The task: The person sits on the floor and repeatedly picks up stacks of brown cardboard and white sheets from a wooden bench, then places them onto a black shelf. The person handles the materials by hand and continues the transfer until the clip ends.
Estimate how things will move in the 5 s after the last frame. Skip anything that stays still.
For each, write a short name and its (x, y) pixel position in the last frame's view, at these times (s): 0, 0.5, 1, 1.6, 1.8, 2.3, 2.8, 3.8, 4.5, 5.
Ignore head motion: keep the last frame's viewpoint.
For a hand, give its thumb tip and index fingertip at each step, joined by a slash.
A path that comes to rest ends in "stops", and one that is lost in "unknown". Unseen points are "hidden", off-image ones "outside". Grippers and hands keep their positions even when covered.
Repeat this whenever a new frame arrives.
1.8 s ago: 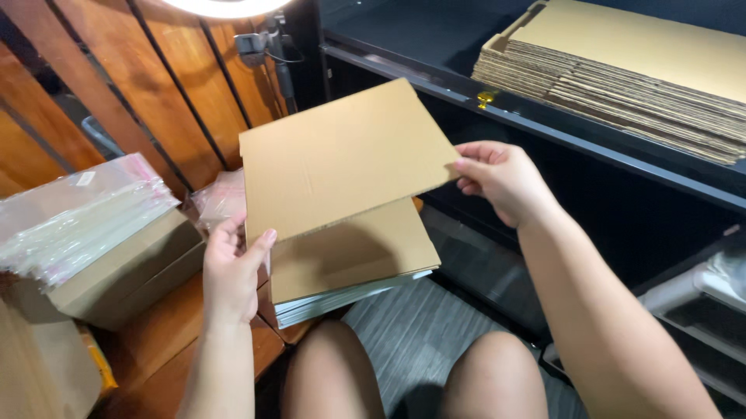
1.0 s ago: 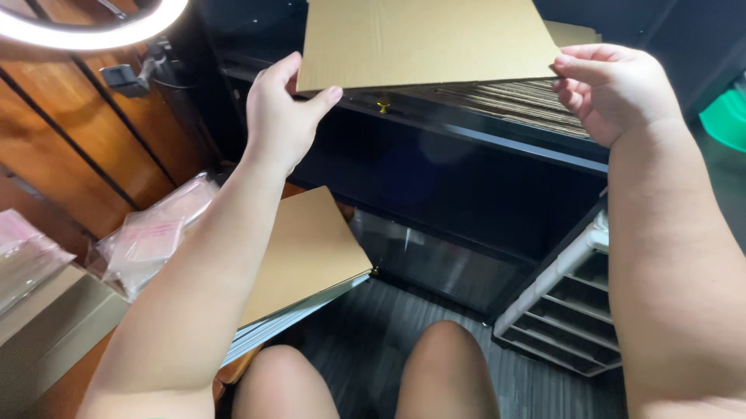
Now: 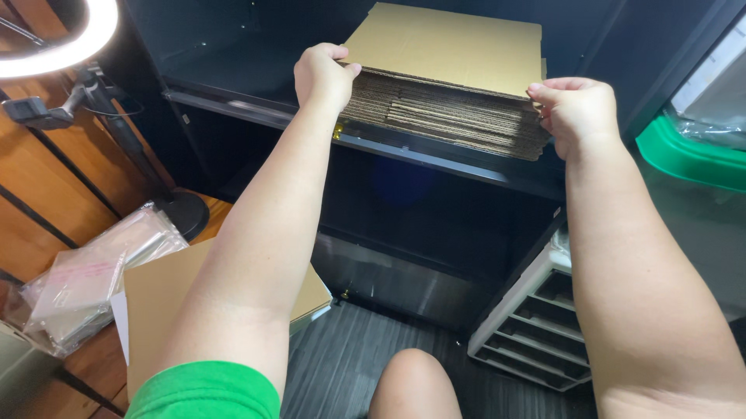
brown cardboard sheet: (448, 49) (447, 62) (452, 63) (429, 64) stops
brown cardboard sheet: (175, 291) (175, 291) (175, 291) (175, 291) (175, 291) (175, 291) (212, 300) (179, 294) stops
left hand: (354, 67)/(344, 51) (358, 75)/(351, 65) (360, 74)/(357, 66) (362, 88)/(344, 64) (340, 119)/(324, 94) (176, 297)/(153, 283) (147, 362)/(128, 353) (142, 348)/(92, 348) stops
right hand: (528, 85)/(537, 86) (527, 90)/(534, 95) (530, 94)/(537, 100) (564, 71)/(580, 68) (541, 51)/(548, 49) (316, 224)/(318, 220) (308, 283)/(316, 275) (285, 273)/(290, 263) stops

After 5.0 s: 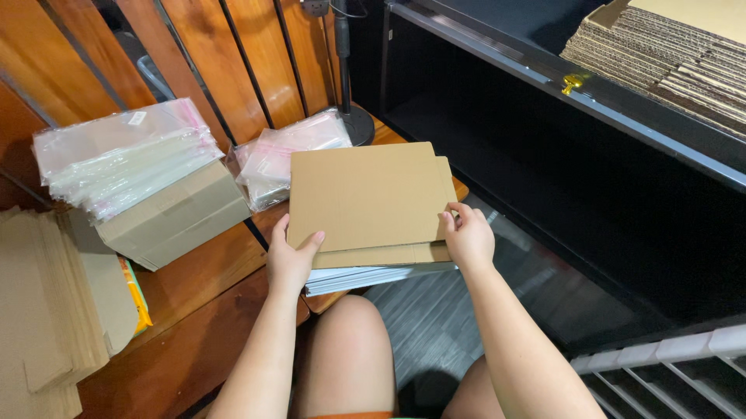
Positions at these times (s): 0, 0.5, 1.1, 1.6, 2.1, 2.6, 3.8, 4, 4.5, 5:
brown cardboard sheet: (366, 196) (366, 196) (366, 195) (365, 196) (369, 195) (372, 177) outside outside outside outside
left hand: (323, 232)/(286, 217) (323, 232)/(288, 217) (323, 231)/(288, 217) (324, 232)/(288, 217) (302, 227)/(290, 219) (297, 220)/(283, 205) (573, 47)/(580, 9) (634, 13)/outside outside (670, 2)/outside
right hand: (443, 215)/(449, 208) (444, 215)/(450, 209) (445, 214)/(451, 209) (444, 215)/(451, 210) (443, 217)/(452, 209) (459, 192)/(469, 182) outside outside outside outside

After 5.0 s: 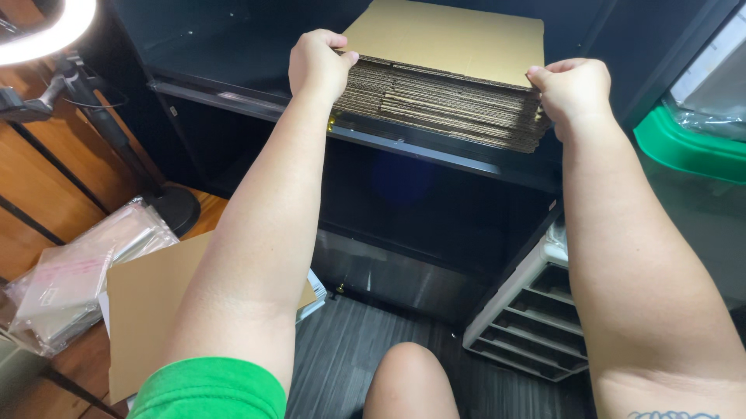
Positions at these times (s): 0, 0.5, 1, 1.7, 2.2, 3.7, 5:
brown cardboard sheet: (448, 41) (451, 49) (450, 51) (428, 49) stops
brown cardboard sheet: (157, 291) (157, 291) (157, 291) (157, 291) (157, 291) (125, 320) (128, 315)
left hand: (353, 55)/(344, 42) (357, 59)/(348, 47) (352, 62)/(347, 49) (328, 73)/(326, 46) (216, 247)/(212, 230) (143, 353)/(84, 355) (140, 354)/(83, 354)
right hand: (530, 68)/(538, 76) (531, 74)/(537, 85) (533, 72)/(535, 87) (558, 51)/(578, 45) (382, 127)/(380, 125) (267, 279)/(278, 263) (264, 291)/(277, 264)

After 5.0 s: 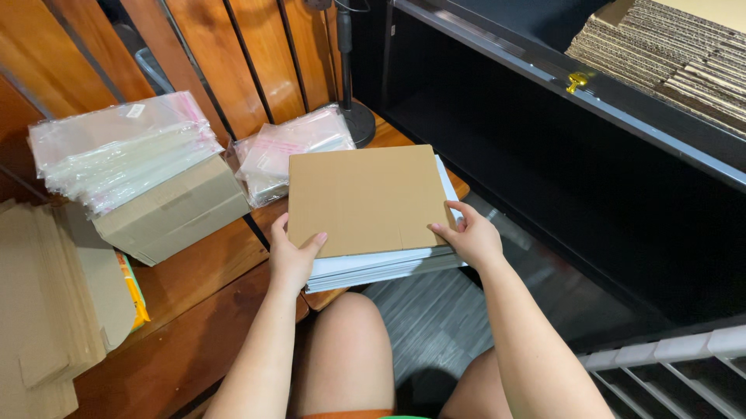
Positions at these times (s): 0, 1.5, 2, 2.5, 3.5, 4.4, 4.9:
brown cardboard sheet: (367, 200) (367, 199) (367, 199) (369, 198) (638, 26) outside outside
left hand: (327, 234)/(287, 216) (327, 234)/(288, 215) (327, 233)/(288, 216) (302, 235)/(282, 223) (470, 107)/(460, 51) outside (684, 3)/outside
right hand: (433, 226)/(448, 206) (432, 227)/(448, 206) (433, 227)/(449, 206) (443, 220)/(453, 208) outside outside outside

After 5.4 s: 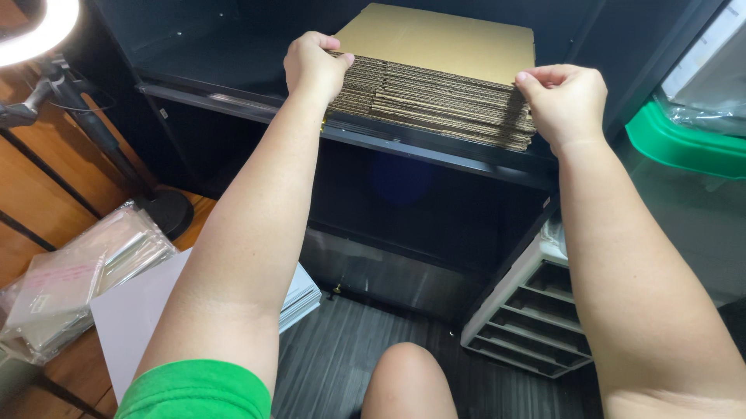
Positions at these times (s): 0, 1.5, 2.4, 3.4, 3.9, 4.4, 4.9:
brown cardboard sheet: (437, 44) (267, 71) stops
small white sheet: (166, 321) (166, 321) (167, 312) (132, 314) (130, 313) (130, 313) (138, 309)
left hand: (349, 57)/(337, 45) (201, 263)/(175, 246) (114, 369)/(103, 361) (121, 355)/(98, 346) (122, 352)/(101, 347) (125, 352)/(105, 345) (137, 354)/(109, 343)
right hand: (519, 76)/(524, 77) (348, 205)/(349, 195) (268, 302)/(279, 285) (252, 287)/(256, 276) (248, 289)/(253, 280) stops

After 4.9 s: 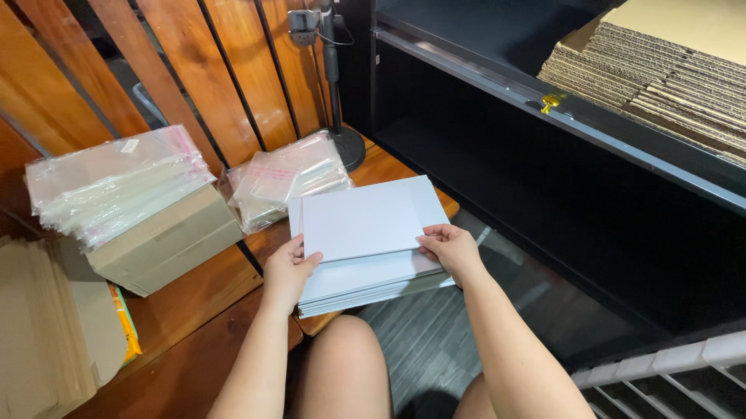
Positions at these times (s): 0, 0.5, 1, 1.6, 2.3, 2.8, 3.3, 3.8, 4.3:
small white sheet: (360, 221) (361, 221) (361, 221) (400, 173) (659, 33) outside outside stops
left hand: (322, 255)/(302, 239) (322, 257)/(302, 239) (324, 256)/(302, 240) (363, 223)/(323, 193) (567, 82)/(531, 36) (686, 22)/outside (679, 27)/(668, 11) (669, 37)/(654, 22) (665, 35)/(655, 27)
right hand: (419, 239)/(423, 232) (420, 240)/(424, 233) (420, 240)/(422, 231) (483, 197)/(487, 181) outside outside outside outside outside

